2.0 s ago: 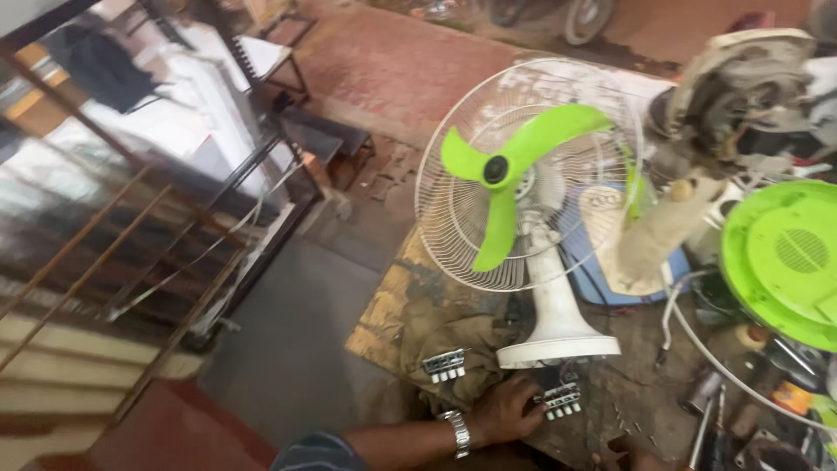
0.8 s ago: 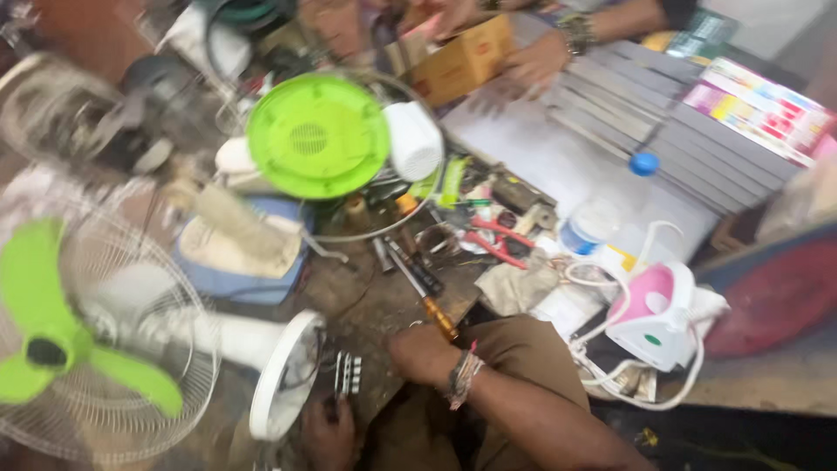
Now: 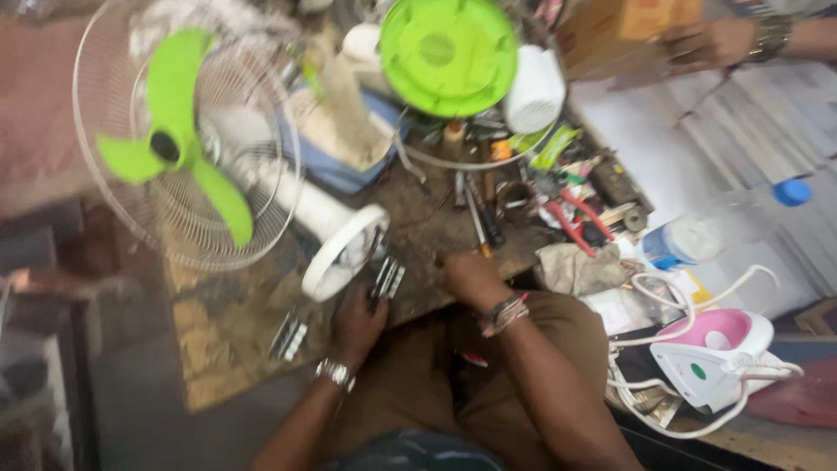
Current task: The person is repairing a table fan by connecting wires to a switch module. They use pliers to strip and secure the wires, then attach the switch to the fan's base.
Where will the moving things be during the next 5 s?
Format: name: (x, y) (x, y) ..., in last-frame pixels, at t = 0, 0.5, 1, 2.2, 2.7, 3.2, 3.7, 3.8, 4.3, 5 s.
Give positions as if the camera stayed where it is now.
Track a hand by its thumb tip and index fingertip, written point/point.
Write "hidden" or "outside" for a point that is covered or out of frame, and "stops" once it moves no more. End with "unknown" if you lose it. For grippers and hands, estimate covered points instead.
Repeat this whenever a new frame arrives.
wired push-button switch module: (387, 280) (405, 251) (407, 258) (400, 246) (399, 245) (400, 239) (389, 255) stops
left hand: (384, 297)/(372, 288) (403, 278)/(395, 265) (391, 283)/(388, 267) (377, 270)/(381, 261) (373, 267)/(374, 255) (373, 258)/(373, 250) (372, 258)/(375, 257) (367, 254)/(377, 257) (375, 254)/(388, 258) (379, 261)/(384, 261)
right hand: (439, 281)/(441, 266) (426, 246)/(432, 229) (423, 235)/(417, 230) (426, 232)/(421, 226) (426, 232)/(420, 226) (420, 243)/(417, 245) (396, 260)/(385, 238) (399, 261)/(387, 240) (405, 257)/(393, 241) (406, 254)/(394, 236)

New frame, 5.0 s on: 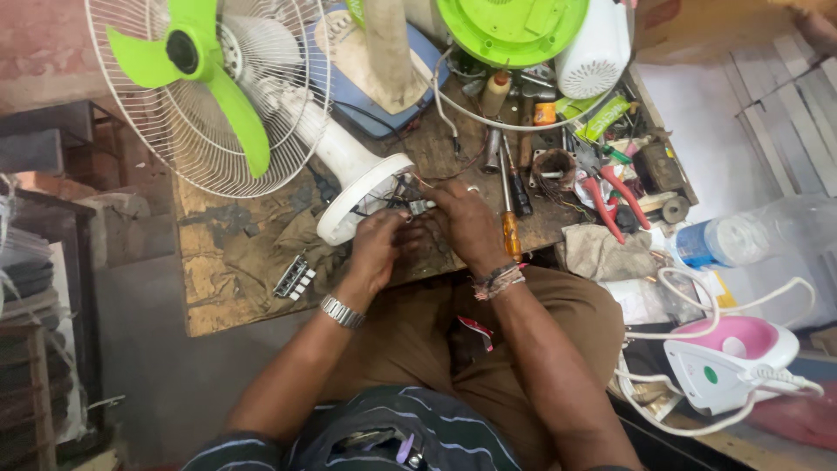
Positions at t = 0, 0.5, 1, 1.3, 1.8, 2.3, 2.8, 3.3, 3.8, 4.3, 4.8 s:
wired push-button switch module: (418, 207) (408, 221) (413, 212) (409, 205) (410, 192) (421, 172) (427, 165) (426, 166) (429, 165) (430, 172) (423, 159)
red-handled pliers: (605, 191) (605, 191) (602, 192) (603, 186) (635, 168) (451, 257) (437, 268) (439, 264) (440, 262) (439, 266) (454, 250)
left hand: (402, 216)/(408, 218) (398, 225)/(404, 223) (391, 238)/(394, 227) (394, 235)/(396, 218) (403, 223)/(402, 206) (412, 207)/(407, 192) (421, 204)/(417, 189) (422, 203)/(419, 189) (424, 203)/(423, 189) (419, 171)/(433, 174) (420, 171)/(431, 160)
right hand: (435, 213)/(425, 193) (426, 223)/(410, 199) (619, 195)/(624, 185) (628, 190)/(627, 179) (622, 184)/(624, 174) (452, 276)/(436, 265) (452, 282)/(424, 280) (456, 276)/(427, 280) (462, 267)/(440, 286) (448, 275)/(432, 283) (455, 282)/(434, 264)

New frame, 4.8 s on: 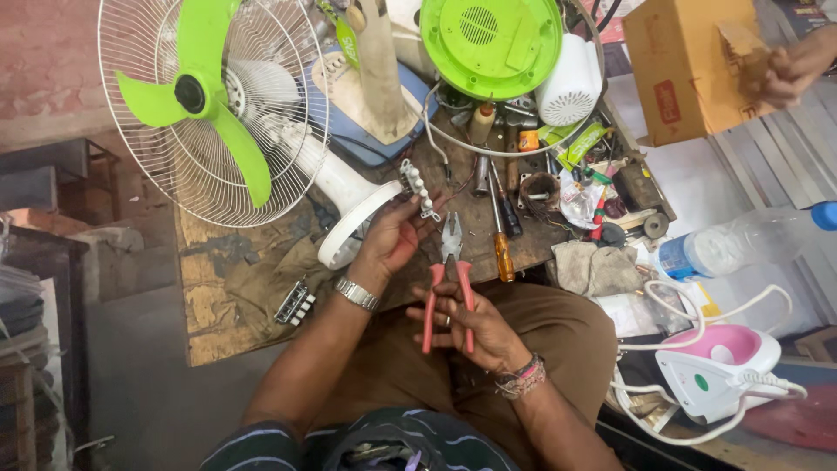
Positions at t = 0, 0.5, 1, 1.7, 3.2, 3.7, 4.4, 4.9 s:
red-handled pliers: (450, 273) (442, 272) (442, 270) (441, 273) (468, 259) (457, 263) (467, 255) (465, 257)
right hand: (452, 304)/(432, 287) (454, 304)/(425, 292) (460, 296)/(429, 290) (455, 300)/(430, 296) (461, 295)/(470, 264) (453, 298)/(462, 270) (460, 290)/(470, 264) (458, 291)/(468, 263)

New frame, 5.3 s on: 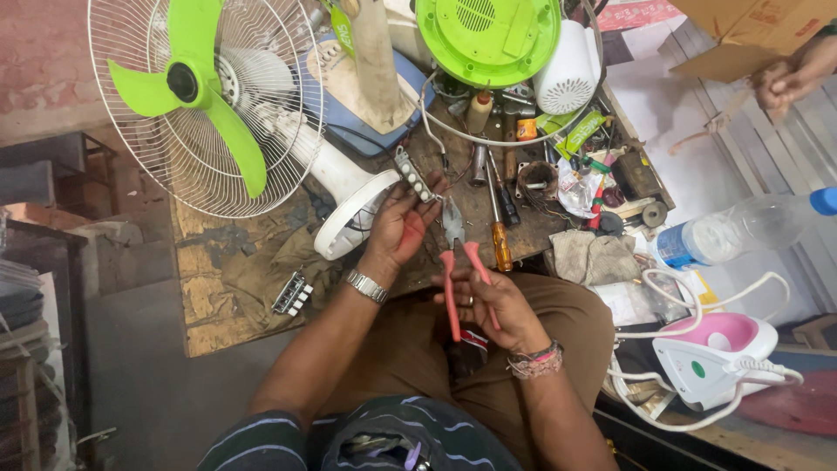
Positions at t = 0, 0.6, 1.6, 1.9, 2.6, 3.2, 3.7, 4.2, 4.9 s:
wired push-button switch module: (413, 177) (406, 189) (416, 197) (407, 216) (406, 245) (398, 243) (401, 245) (406, 231) (411, 226)
red-handled pliers: (458, 256) (445, 261) (447, 264) (465, 258) (599, 214) stops
left hand: (414, 191)/(421, 174) (412, 200)/(419, 174) (415, 207)/(419, 190) (406, 229)/(413, 207) (399, 260)/(403, 247) (403, 256)/(408, 243) (401, 257)/(404, 247) (408, 245)/(412, 235) (417, 235)/(418, 225)
right hand: (473, 278)/(450, 267) (470, 278)/(437, 279) (457, 281)/(441, 279) (469, 278)/(457, 272) (586, 238)/(605, 221) (475, 232)/(473, 218) (445, 227)/(437, 213) (441, 239)/(440, 236) (448, 224)/(447, 214)

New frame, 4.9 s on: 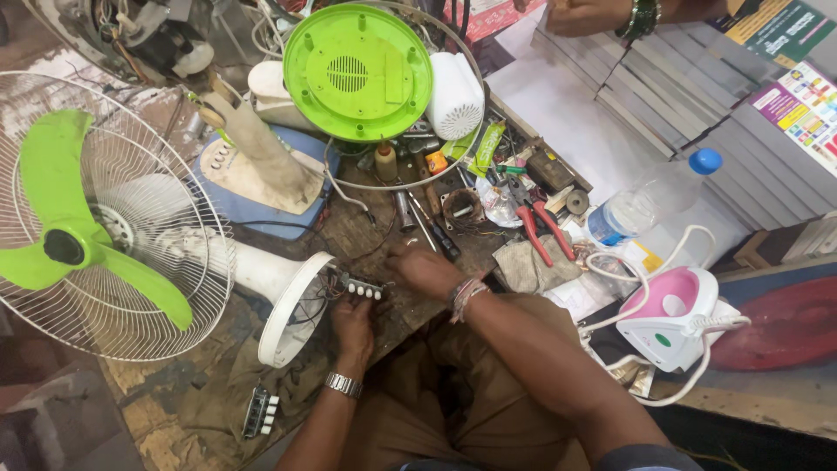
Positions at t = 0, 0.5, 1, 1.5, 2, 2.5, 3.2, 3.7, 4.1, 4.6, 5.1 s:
wired push-button switch module: (362, 288) (365, 272) (371, 280) (374, 285) (371, 280) (371, 279) (372, 290) (364, 261) (368, 253) (355, 253) (358, 257)
short metal cylinder: (405, 209) (405, 209) (405, 209) (405, 209) (405, 209) (397, 219) (414, 207) (383, 240) (365, 245) (358, 250) (353, 252)
left hand: (371, 294)/(369, 285) (370, 307)/(365, 295) (373, 305)/(363, 277) (375, 309)/(367, 283) (376, 307)/(367, 282) (371, 291)/(369, 263) (363, 294)/(366, 281) (356, 273)/(350, 261) (360, 262)/(359, 254) (347, 266)/(344, 253) (351, 267)/(349, 254)
right hand: (396, 276)/(392, 266) (385, 282)/(369, 264) (392, 286)/(374, 266) (423, 237)/(422, 222) (429, 225)/(426, 214) (404, 250)/(400, 246) (418, 199)/(415, 189) (398, 268)/(383, 264) (396, 264)/(389, 216) (379, 277)/(378, 263) (392, 266)/(392, 252)

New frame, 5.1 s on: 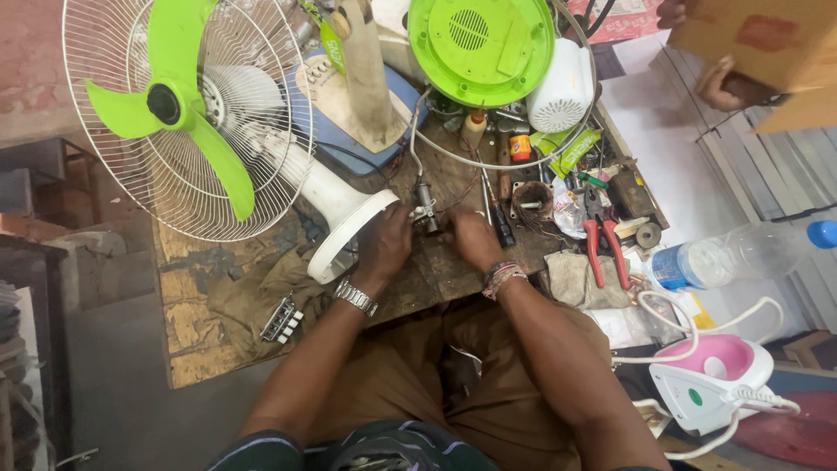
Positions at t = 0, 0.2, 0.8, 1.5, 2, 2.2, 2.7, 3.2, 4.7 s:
left hand: (410, 220)/(413, 207) (408, 219)/(412, 207) (407, 222)/(417, 214) (408, 223)/(417, 207) (413, 243)/(416, 212) (409, 237)/(411, 213) (418, 230)/(413, 210) (419, 222)/(416, 206) (404, 231)/(416, 214)
right hand: (443, 235)/(448, 221) (442, 237)/(444, 226) (441, 239)/(441, 226) (441, 227)/(432, 214) (432, 224)/(427, 210) (426, 227)/(425, 210) (442, 221)/(436, 206) (438, 225)/(436, 209) (424, 242)/(427, 211)

